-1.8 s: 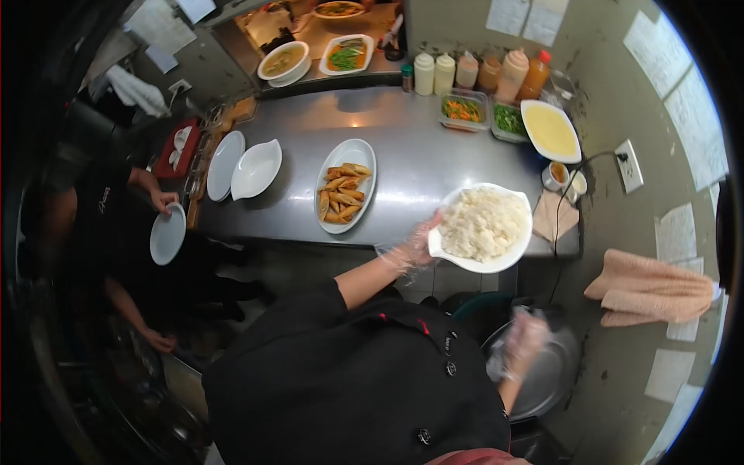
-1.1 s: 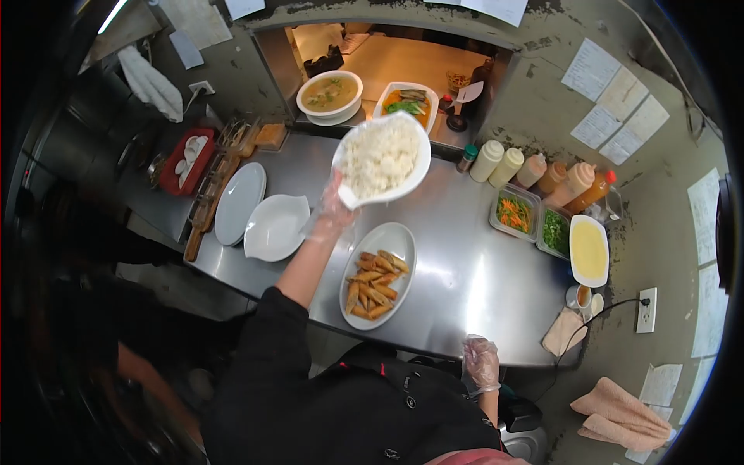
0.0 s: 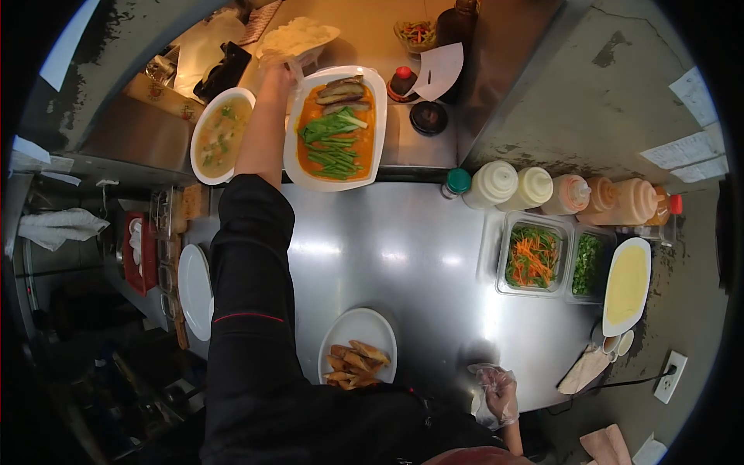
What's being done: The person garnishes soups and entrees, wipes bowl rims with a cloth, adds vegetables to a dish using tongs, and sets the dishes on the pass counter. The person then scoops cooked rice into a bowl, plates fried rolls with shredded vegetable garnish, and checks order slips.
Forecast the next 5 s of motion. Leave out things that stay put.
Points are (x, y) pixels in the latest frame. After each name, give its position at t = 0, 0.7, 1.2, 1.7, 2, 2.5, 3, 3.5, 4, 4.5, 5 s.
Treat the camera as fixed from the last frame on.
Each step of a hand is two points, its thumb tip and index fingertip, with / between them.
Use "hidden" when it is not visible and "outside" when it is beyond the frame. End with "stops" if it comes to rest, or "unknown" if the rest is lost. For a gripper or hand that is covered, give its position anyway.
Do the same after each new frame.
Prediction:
oval plate of fried rolls: (358, 351) (358, 351) (358, 351) (360, 353) (389, 335) (416, 325) stops
pinch of green vegetable shreds: hidden hidden hidden hidden hidden (546, 232) (532, 306) (403, 350) (432, 310) (411, 321) (409, 344)
left hand: (289, 48)/(287, 52) (252, 48)/(246, 53) (255, 413)/(272, 376) (351, 399)/(330, 383) (370, 386)/(346, 367) (328, 395)/(316, 381) (315, 415)/(307, 409) (328, 420)/(319, 413) (331, 418)/(324, 411) (326, 415)/(322, 407) (328, 413)/(323, 406)
right hand: (486, 382)/(482, 373) (507, 359)/(505, 351) (530, 264)/(530, 242) (538, 268)/(538, 241) (552, 256)/(552, 232) (551, 254)/(550, 243) (531, 332)/(530, 321) (398, 377)/(395, 370) (424, 332)/(424, 326) (414, 348)/(408, 336) (473, 341)/(470, 329)

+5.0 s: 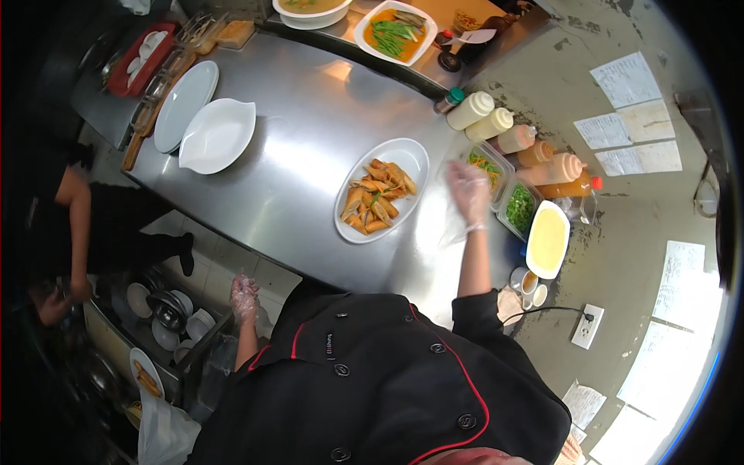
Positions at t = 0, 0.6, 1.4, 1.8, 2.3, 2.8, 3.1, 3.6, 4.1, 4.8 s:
pinch of shredded carrot: hidden hidden (501, 172) (485, 170) (385, 186) (402, 178) (391, 181) (452, 181) hidden hidden
left hand: (247, 281)/(244, 274) (246, 283)/(240, 275) (250, 277)/(246, 268) (248, 273)/(245, 266) (245, 277)/(243, 270) (246, 275)/(243, 268) (245, 274)/(244, 269) (244, 277)/(243, 272) (243, 272)/(244, 267) (353, 238)/(342, 218)
right hand: (449, 175)/(449, 166) (495, 183)/(496, 172) (507, 169)/(510, 170) (483, 171)/(482, 170) (381, 188)/(385, 183) (401, 175)/(403, 183) (396, 178)/(399, 186) (464, 171)/(458, 171) (494, 172)/(496, 172) (491, 231)/(499, 219)

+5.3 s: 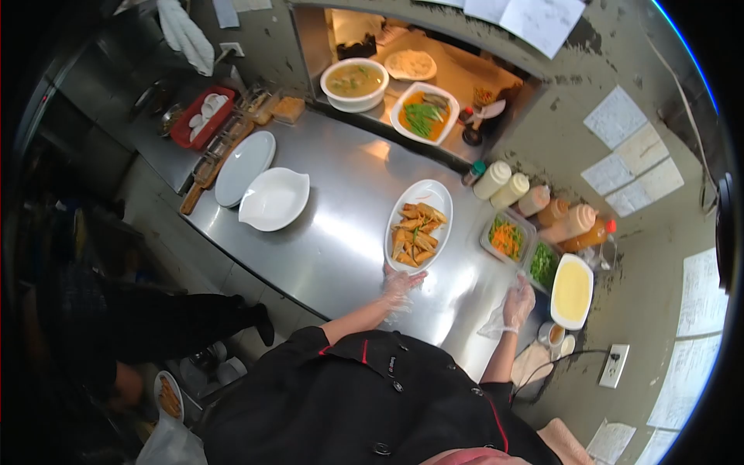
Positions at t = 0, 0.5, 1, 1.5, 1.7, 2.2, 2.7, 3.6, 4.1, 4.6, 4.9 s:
oval plate of fried rolls: (418, 227) (418, 210) stops
white paper order slip: hidden outside outside outside outside outside outside outside outside (392, 226) (452, 283)
left hand: (407, 273)/(397, 257) (379, 264)/(381, 261) (326, 335)/(329, 331) (302, 358)/(303, 352) (289, 375)/(295, 373) (256, 378)/(263, 379) (267, 358)/(270, 360) (228, 147)/(241, 146) outside (367, 224)/(373, 213) (380, 179)/(391, 165)
right hand: (514, 290)/(520, 277) (424, 278)/(425, 273) (334, 303)/(340, 300) (246, 341)/(247, 328) (248, 362)/(245, 337) (301, 362)/(299, 355) (319, 324)/(322, 325) (393, 293)/(394, 298) (425, 303)/(422, 307) (381, 255)/(404, 239) (453, 286)/(464, 277)

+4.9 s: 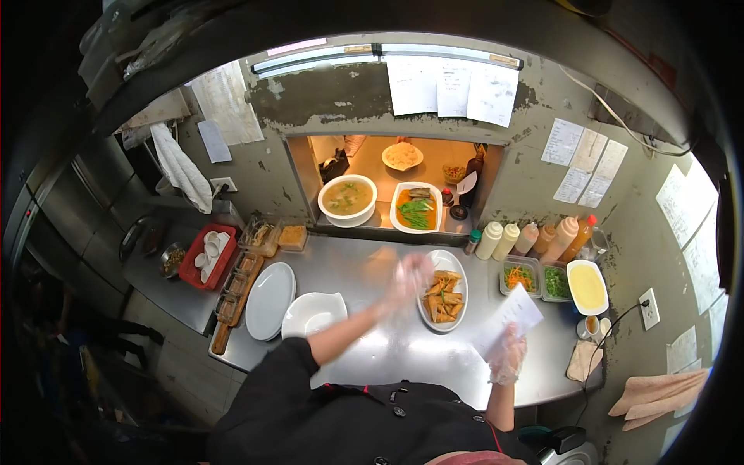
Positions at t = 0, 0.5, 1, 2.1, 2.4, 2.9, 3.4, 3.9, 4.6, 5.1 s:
white paper order slip: (508, 322) (519, 374) (512, 368) (494, 352) (484, 353) (481, 353) (478, 354) (482, 355) (477, 356) (474, 351)
white paper order slip: (412, 86) (414, 85) (303, 95) (293, 89) stops
white paper order slip: (453, 90) (453, 90) (453, 90) (453, 90) (452, 87) (329, 104) (325, 85) (332, 85) stops
white paper order slip: (492, 95) (492, 95) (492, 95) (492, 95) (492, 95) (492, 95) (492, 95) (492, 95) (385, 108) (351, 85)
left hand: (429, 272)/(429, 259) (397, 84)/(389, 72) (290, 103)/(291, 85) (408, 117)/(404, 111) (444, 87)/(432, 75) (315, 110)/(308, 99) (306, 87)/(299, 78) (442, 112)/(432, 102) (371, 115)/(371, 95) (335, 85)/(334, 70)
right hand: (508, 325)/(510, 316) (524, 375)/(530, 368) (518, 366)/(522, 357) (503, 349)/(520, 325) (494, 353)/(508, 331) (489, 353)/(498, 330) (485, 354)/(495, 332) (490, 355)/(500, 334) (483, 357)/(493, 336) (482, 353)/(490, 331)

